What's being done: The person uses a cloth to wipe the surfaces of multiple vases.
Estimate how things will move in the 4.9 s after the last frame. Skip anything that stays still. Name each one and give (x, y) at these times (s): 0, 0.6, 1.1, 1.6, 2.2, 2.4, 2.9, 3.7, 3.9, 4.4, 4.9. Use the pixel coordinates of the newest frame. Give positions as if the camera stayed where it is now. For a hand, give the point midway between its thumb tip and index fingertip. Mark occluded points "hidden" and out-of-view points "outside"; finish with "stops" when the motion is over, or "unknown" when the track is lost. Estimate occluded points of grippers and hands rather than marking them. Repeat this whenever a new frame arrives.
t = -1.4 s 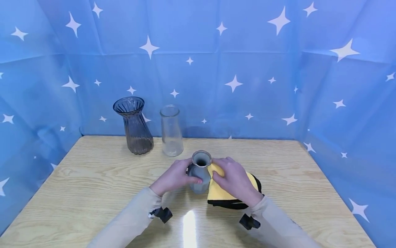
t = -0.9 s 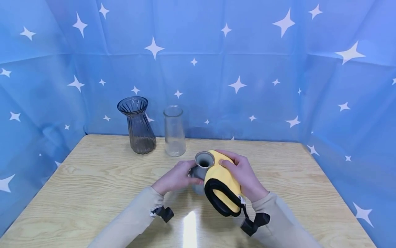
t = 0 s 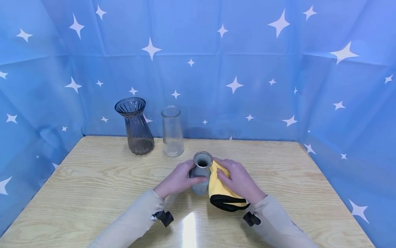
yellow cloth with black trim: (224, 188) (224, 197) (221, 209) (220, 210) (227, 192) (221, 189) (223, 180) (234, 194) (229, 202) (226, 200) (229, 191)
right hand: (220, 164) (225, 172) (218, 186) (217, 185) (217, 168) (216, 164) (221, 154) (221, 174) (218, 182) (221, 174) (217, 170)

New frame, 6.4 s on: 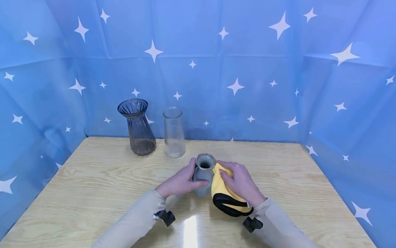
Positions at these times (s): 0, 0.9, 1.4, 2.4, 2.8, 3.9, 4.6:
yellow cloth with black trim: (227, 192) (227, 207) (226, 203) (222, 187) (225, 181) (227, 206) (230, 204)
right hand: (223, 167) (217, 184) (222, 177) (223, 159) (224, 154) (220, 178) (222, 184)

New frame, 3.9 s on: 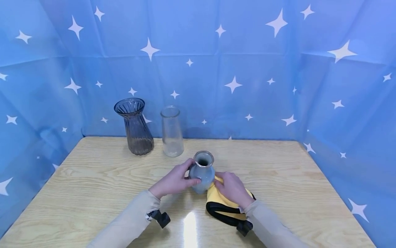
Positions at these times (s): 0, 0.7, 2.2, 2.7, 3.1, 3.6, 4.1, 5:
yellow cloth with black trim: (225, 205) (228, 202) (222, 184) (220, 185) (234, 191) (229, 201) (226, 200) (232, 182)
right hand: (219, 177) (221, 182) (220, 156) (216, 159) (220, 169) (217, 183) (219, 173) (216, 164)

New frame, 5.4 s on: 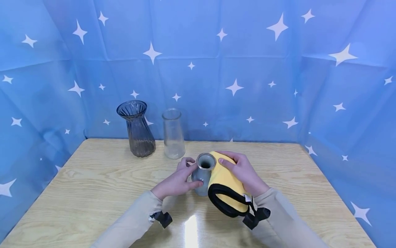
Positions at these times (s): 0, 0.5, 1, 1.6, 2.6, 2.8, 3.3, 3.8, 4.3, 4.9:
yellow cloth with black trim: (226, 185) (225, 188) (229, 191) (227, 196) (225, 209) (224, 210) (222, 211) (227, 207) (232, 191) (229, 184)
right hand: (222, 156) (218, 162) (221, 165) (226, 169) (223, 179) (222, 181) (219, 187) (219, 181) (221, 168) (222, 156)

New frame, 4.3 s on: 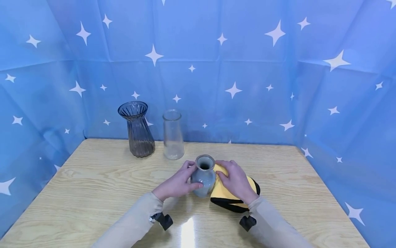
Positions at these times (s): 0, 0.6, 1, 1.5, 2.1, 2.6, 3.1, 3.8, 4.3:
small gray-blue ceramic vase: (204, 176) (203, 176) (205, 175) (206, 175) (207, 175) (206, 175) (206, 167) (200, 147) (198, 143)
yellow cloth with black trim: (230, 191) (227, 184) (228, 186) (231, 191) (230, 198) (229, 206) (240, 212) (239, 206) (228, 203)
left hand: (207, 174) (208, 173) (208, 172) (208, 172) (208, 172) (207, 171) (206, 164) (201, 144) (198, 142)
right hand: (220, 168) (221, 156) (219, 160) (225, 164) (225, 172) (220, 183) (229, 187) (231, 181) (219, 178)

